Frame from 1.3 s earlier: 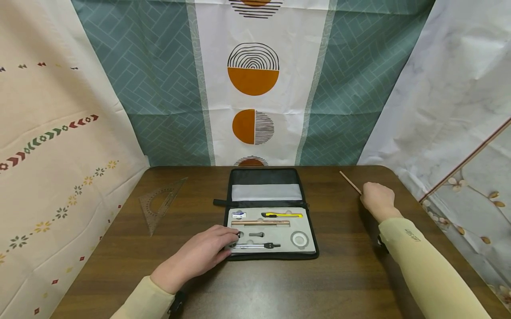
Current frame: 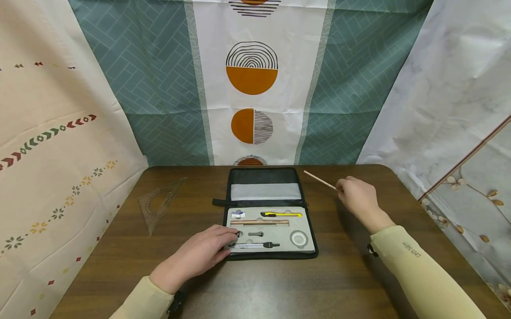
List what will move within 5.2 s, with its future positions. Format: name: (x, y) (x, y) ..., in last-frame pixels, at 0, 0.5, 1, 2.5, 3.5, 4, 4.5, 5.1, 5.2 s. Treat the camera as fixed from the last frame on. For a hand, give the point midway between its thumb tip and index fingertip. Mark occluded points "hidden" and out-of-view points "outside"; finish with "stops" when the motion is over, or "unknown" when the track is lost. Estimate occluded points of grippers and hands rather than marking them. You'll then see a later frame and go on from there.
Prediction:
wooden pencil: (327, 183) (312, 183) (301, 188) (269, 216) (259, 220) stops
right hand: (337, 192) (325, 191) (315, 194) (283, 217) (271, 226) stops

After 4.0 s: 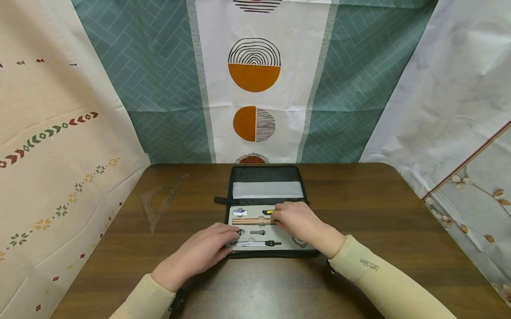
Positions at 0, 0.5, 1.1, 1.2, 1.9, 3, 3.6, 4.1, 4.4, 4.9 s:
right hand: (272, 224) (272, 224) (272, 224) (272, 224) (273, 224) (275, 223) (287, 203) (297, 194) (300, 190) (301, 184)

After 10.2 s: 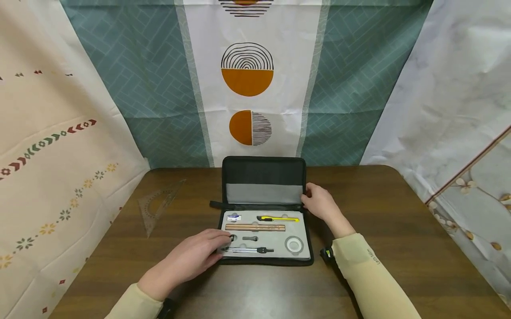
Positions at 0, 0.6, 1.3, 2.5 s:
left hand: (223, 249) (205, 234) (176, 216) (146, 206)

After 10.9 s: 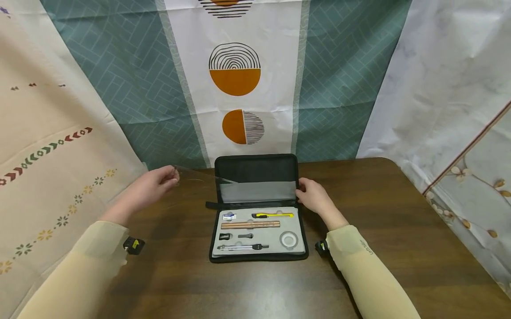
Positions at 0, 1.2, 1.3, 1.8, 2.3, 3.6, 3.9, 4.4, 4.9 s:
clear plastic set square: (196, 176) (250, 168) (250, 166) (252, 160) (250, 157) (255, 173) (257, 175) (259, 177) (259, 180)
left hand: (176, 183) (227, 164) (229, 162) (232, 158) (230, 157) (235, 171) (237, 173) (240, 175) (244, 179)

